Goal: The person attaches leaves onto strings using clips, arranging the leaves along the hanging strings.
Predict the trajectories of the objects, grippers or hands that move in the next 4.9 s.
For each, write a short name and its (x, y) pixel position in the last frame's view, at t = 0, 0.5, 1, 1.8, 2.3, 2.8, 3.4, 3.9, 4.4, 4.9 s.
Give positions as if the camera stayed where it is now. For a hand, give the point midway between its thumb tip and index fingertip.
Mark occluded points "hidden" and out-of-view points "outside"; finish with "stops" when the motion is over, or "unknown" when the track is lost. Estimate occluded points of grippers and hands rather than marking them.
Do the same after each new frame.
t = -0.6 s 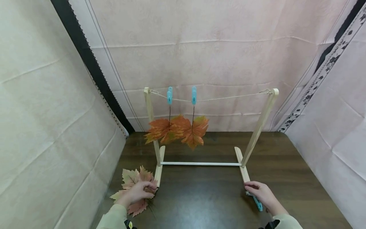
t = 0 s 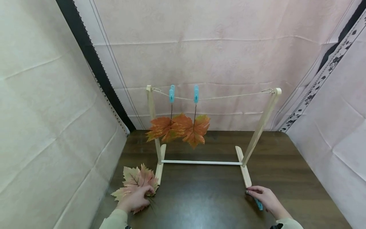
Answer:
orange maple leaf: (135, 183) (135, 182) (135, 182) (137, 178) (138, 179) (139, 179) (143, 183) (152, 184) (163, 177) (172, 177)
blue clothespin: (259, 204) (259, 204) (259, 204) (258, 204) (249, 201) (244, 199) (239, 195) (233, 193) (231, 181) (238, 163)
grey clothespin: hidden hidden hidden (252, 191) (246, 190) (243, 189) (238, 187) (232, 185) stops
left hand: (150, 199) (152, 196) (154, 194) (154, 179) (155, 173) (157, 170) (155, 169) (156, 163) (160, 155) (169, 153)
right hand: (246, 190) (245, 192) (247, 192) (253, 196) (249, 195) (245, 194) (237, 194) (230, 192) (231, 180) (237, 162)

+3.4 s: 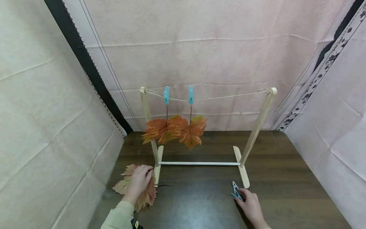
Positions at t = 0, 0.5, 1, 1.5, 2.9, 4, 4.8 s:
orange maple leaf: (138, 186) (147, 187) (158, 180) (167, 179) (183, 174) (199, 155) (205, 144)
blue clothespin: (237, 196) (231, 194) (229, 182) (235, 163) (232, 146) (235, 119) (229, 96)
grey clothespin: (236, 188) (229, 186) stops
left hand: (152, 171) (153, 165) (156, 157) (165, 155) (188, 153) (203, 134) (211, 116)
right hand: (235, 194) (228, 193) (229, 181) (234, 162) (231, 142) (233, 115) (228, 90)

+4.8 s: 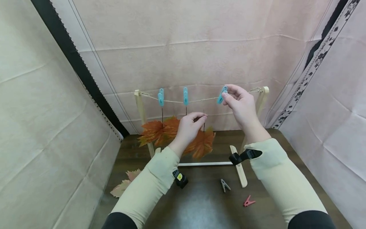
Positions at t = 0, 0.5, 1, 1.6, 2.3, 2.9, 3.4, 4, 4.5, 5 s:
orange maple leaf: (201, 144) (204, 136) (200, 135) (206, 133) (205, 133) (206, 134) (204, 132) (205, 131) stops
blue clothespin: (222, 95) (219, 89) (215, 90) (212, 92) (210, 93) stops
left hand: (206, 116) (209, 110) (208, 107) (210, 106) (210, 104) (210, 105) (209, 104) (206, 108) (209, 110) (208, 116)
right hand: (222, 90) (218, 83) (214, 84) (211, 85) (208, 88) (208, 88) (208, 88) (213, 89) (217, 95) (220, 105)

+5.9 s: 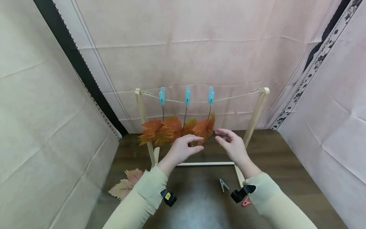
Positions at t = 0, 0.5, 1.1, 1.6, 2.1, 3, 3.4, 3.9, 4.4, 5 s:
orange maple leaf with pink back: (134, 177) (134, 177) (134, 177) (134, 177) (134, 177) (139, 180) (150, 189) (156, 186) (159, 186) (160, 188)
pale green-pink maple leaf: (121, 189) (121, 189) (121, 189) (121, 189) (121, 189) (125, 191) (148, 207) (149, 205) (149, 206) (150, 208)
left hand: (202, 143) (190, 153) (176, 169) (165, 177) (159, 183) (158, 184) (161, 179) (161, 175) (160, 172) (164, 177)
right hand: (215, 133) (213, 148) (217, 165) (222, 177) (222, 183) (223, 185) stops

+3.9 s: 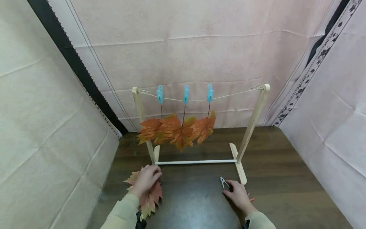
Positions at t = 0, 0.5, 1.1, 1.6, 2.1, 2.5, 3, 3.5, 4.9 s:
orange maple leaf with pink back: (149, 191) (150, 191) (150, 193) (154, 193) (157, 192) (161, 191) (174, 186) (194, 174) (215, 152)
pale green-pink maple leaf: (148, 205) (148, 207) (149, 208) (152, 208) (155, 207) (159, 206) (160, 202) (143, 182) (143, 182)
grey clothespin: (224, 183) (224, 183) (224, 183) (224, 183) (224, 183) (225, 182) (228, 174) (234, 162) (245, 122)
left hand: (160, 174) (160, 171) (163, 176) (163, 173) (162, 170) (166, 166) (179, 160) (190, 156) (212, 131)
right hand: (223, 186) (222, 186) (223, 186) (223, 186) (222, 186) (223, 184) (226, 176) (232, 163) (249, 118)

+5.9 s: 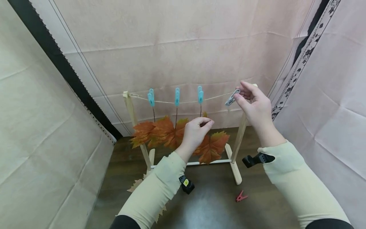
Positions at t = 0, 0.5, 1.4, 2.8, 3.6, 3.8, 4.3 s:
orange maple leaf with pink back: (212, 146) (215, 141) (219, 139) (219, 130) (219, 128) (220, 129) (220, 123)
grey clothespin: (232, 98) (228, 90) (223, 88) (218, 90) stops
left hand: (212, 122) (216, 115) (217, 108) (217, 105) (218, 103) (219, 103) (218, 106)
right hand: (236, 88) (230, 81) (223, 75) (215, 78) (214, 82) stops

